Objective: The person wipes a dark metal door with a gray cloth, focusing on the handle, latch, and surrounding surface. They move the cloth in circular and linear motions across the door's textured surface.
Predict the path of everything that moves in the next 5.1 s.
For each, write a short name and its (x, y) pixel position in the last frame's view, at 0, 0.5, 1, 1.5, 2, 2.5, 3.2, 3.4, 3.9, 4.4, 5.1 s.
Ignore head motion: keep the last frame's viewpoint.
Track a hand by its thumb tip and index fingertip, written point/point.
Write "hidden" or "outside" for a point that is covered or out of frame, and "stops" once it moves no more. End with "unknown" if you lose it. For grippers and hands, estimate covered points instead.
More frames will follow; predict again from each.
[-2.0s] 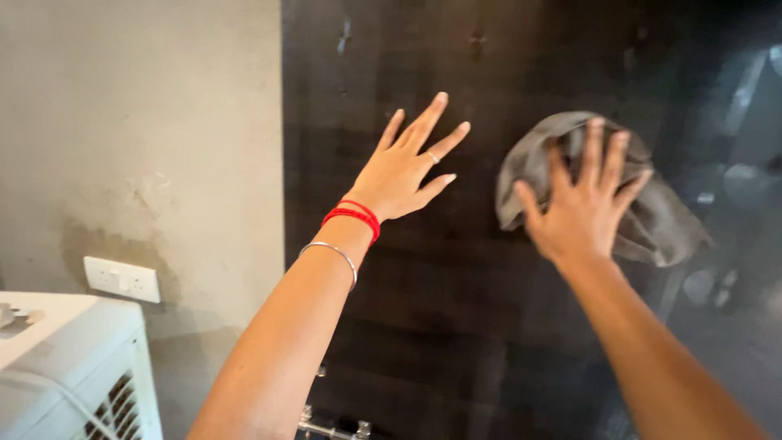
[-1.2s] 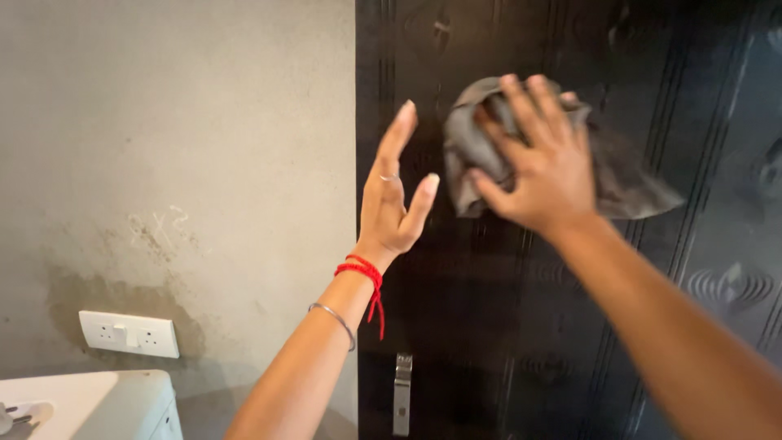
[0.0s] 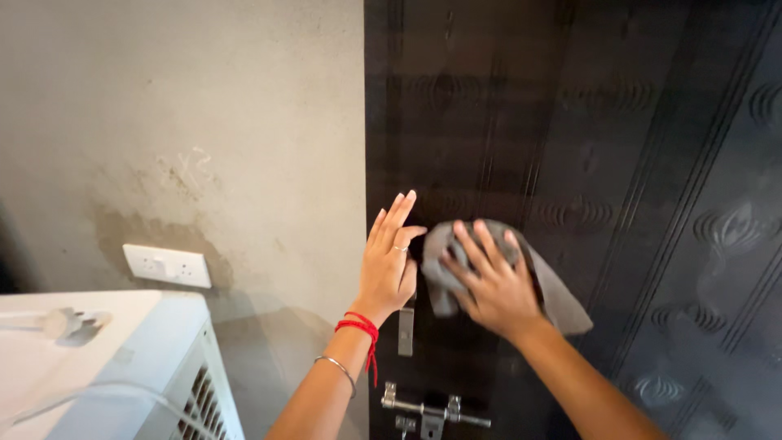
gray cloth: (501, 275) (534, 292) (523, 373) (484, 349) (476, 351) (465, 340) (445, 357) (448, 364) (384, 297) (373, 301) (378, 283)
left hand: (405, 253)/(423, 227) (436, 294)/(434, 252) (424, 324)/(414, 288) (398, 306)/(393, 269) (372, 310)/(384, 276) (367, 310)/(379, 277) (360, 313)/(373, 281) (354, 314)/(372, 281) (343, 283)/(358, 272) (352, 259)/(380, 263) (343, 254)/(379, 265)
right hand: (456, 288)/(446, 255) (497, 302)/(488, 286) (483, 385)/(469, 371) (445, 349)/(427, 333) (433, 355)/(424, 344) (431, 356)/(428, 344) (429, 365)/(422, 345) (442, 380)/(439, 363) (382, 315)/(392, 301) (378, 318)/(376, 297) (388, 297)/(383, 280)

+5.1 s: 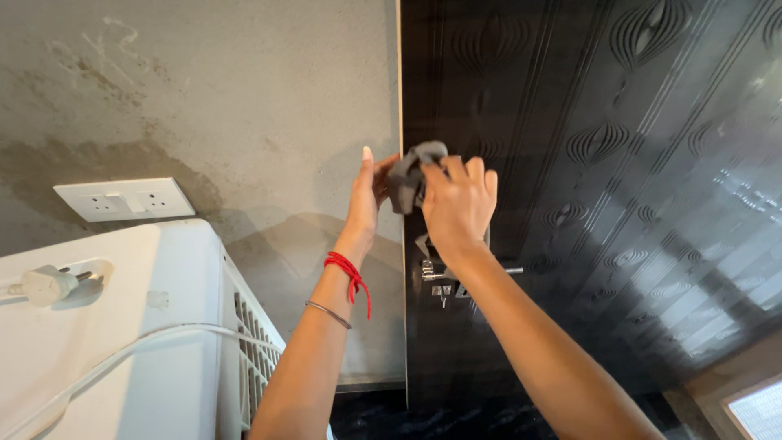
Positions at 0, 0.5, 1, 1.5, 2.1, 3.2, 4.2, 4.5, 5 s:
gray cloth: (418, 178) (422, 234) (422, 230) (443, 179) (448, 217) (472, 243) (486, 242) (488, 224) (550, 235)
left hand: (364, 153)/(400, 157) (365, 158)/(402, 162) (370, 159)/(403, 161) (401, 165)/(407, 160) (399, 167)/(408, 165) (406, 159)/(406, 160) (405, 156)/(400, 153) (402, 154)/(399, 157) (411, 155)/(407, 154)
right hand: (432, 193)/(424, 174) (429, 237)/(421, 220) (428, 246)/(423, 226) (435, 191)/(457, 178) (454, 173)/(467, 181) (483, 201)/(458, 178) (495, 201)/(468, 177) (479, 167)/(453, 138) (564, 200)/(554, 159)

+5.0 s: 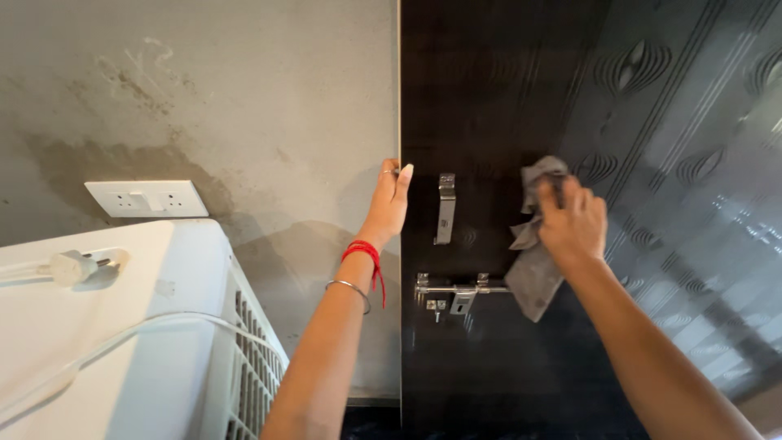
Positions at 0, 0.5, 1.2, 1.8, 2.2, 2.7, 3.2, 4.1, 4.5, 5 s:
gray cloth: (535, 244) (477, 244) (483, 237) (463, 246) (453, 271) (451, 314) (450, 293) (445, 289) (421, 294) (488, 269)
right hand: (550, 212)/(540, 174) (481, 204)/(451, 178) (466, 191)/(440, 170) (471, 198)/(439, 164) (463, 263)/(437, 243) (458, 286)/(454, 266) (469, 253)/(473, 252) (465, 250)/(482, 257) (429, 258)/(441, 253) (498, 230)/(516, 223)

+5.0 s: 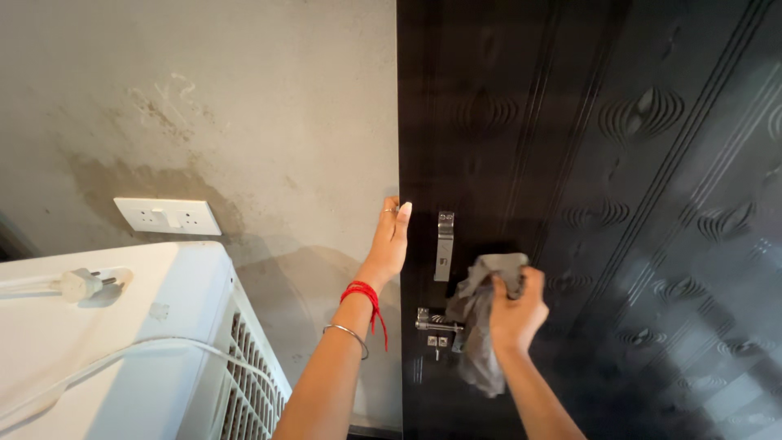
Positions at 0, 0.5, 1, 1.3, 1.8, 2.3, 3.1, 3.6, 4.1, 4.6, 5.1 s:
gray cloth: (484, 315) (521, 341) (485, 330) (542, 318) (509, 341) (467, 316) (433, 374) (481, 337) (426, 332) (430, 320) (471, 331)
left hand: (405, 204)/(409, 201) (407, 203)/(411, 202) (411, 203)/(415, 201) (410, 204)/(412, 203) (408, 203)/(412, 198) (407, 202)/(411, 199) (424, 295)/(407, 285) (418, 308)/(411, 282) (408, 310)/(408, 287) (414, 305)/(413, 281) (415, 306)/(412, 281)
right hand: (499, 275)/(518, 270) (549, 296)/(560, 281) (496, 309)/(489, 292) (565, 286)/(582, 283) (529, 308)/(536, 288) (472, 314)/(464, 293) (442, 333)/(434, 317) (496, 327)/(482, 309) (450, 324)/(441, 307) (441, 325)/(433, 308) (484, 327)/(473, 308)

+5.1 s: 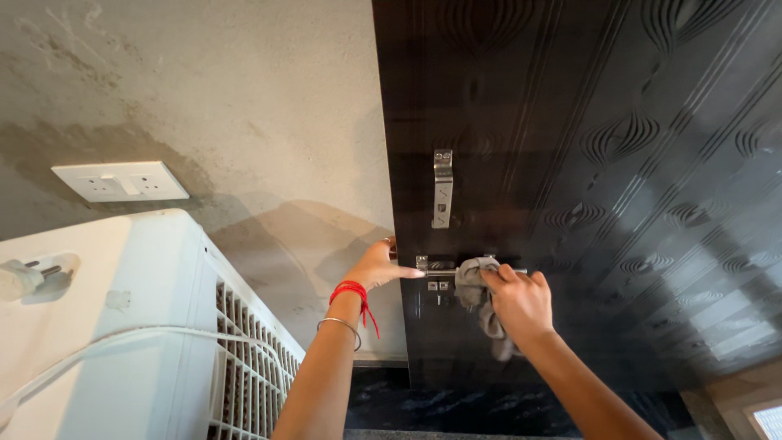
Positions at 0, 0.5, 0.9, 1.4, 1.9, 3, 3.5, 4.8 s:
gray cloth: (483, 297) (445, 299) (515, 287) (539, 324) (499, 336) (513, 390) (502, 379) (480, 315)
left hand: (418, 276)/(413, 247) (424, 278)/(413, 249) (425, 276)/(417, 250) (439, 271)/(397, 235) (480, 290)/(464, 286) (436, 274)/(473, 281) (433, 281)/(476, 285) (433, 279)/(469, 278)
right hand: (497, 292)/(483, 273) (471, 294)/(459, 276) (524, 291)/(514, 271) (548, 304)/(554, 291) (515, 314)/(528, 305) (497, 324)/(472, 302) (498, 347)/(471, 319) (487, 297)/(467, 272)

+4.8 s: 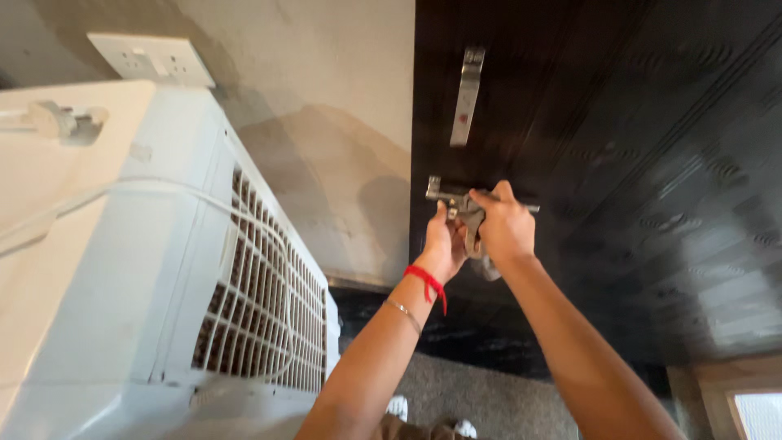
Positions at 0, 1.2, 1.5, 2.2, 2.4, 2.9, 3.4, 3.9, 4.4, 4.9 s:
gray cloth: (475, 235) (493, 301) (481, 278) (490, 303) (490, 269) (485, 300) (478, 285) (488, 260) (521, 282) (462, 243)
left hand: (438, 202)/(473, 206) (459, 202)/(480, 214) (479, 214)/(471, 213) (476, 223)/(478, 225) (475, 227)/(481, 219) (478, 222)/(484, 216) (474, 223)/(475, 215) (470, 229)/(477, 222) (457, 216)/(479, 225) (444, 210)/(474, 221)
right hand: (485, 219)/(471, 192) (506, 258)/(500, 237) (502, 241)/(492, 229) (498, 217)/(486, 225) (494, 208)/(483, 217) (491, 215)/(483, 224) (487, 235)/(478, 241) (484, 206)/(477, 214) (520, 229)/(523, 228) (475, 248)/(465, 230)

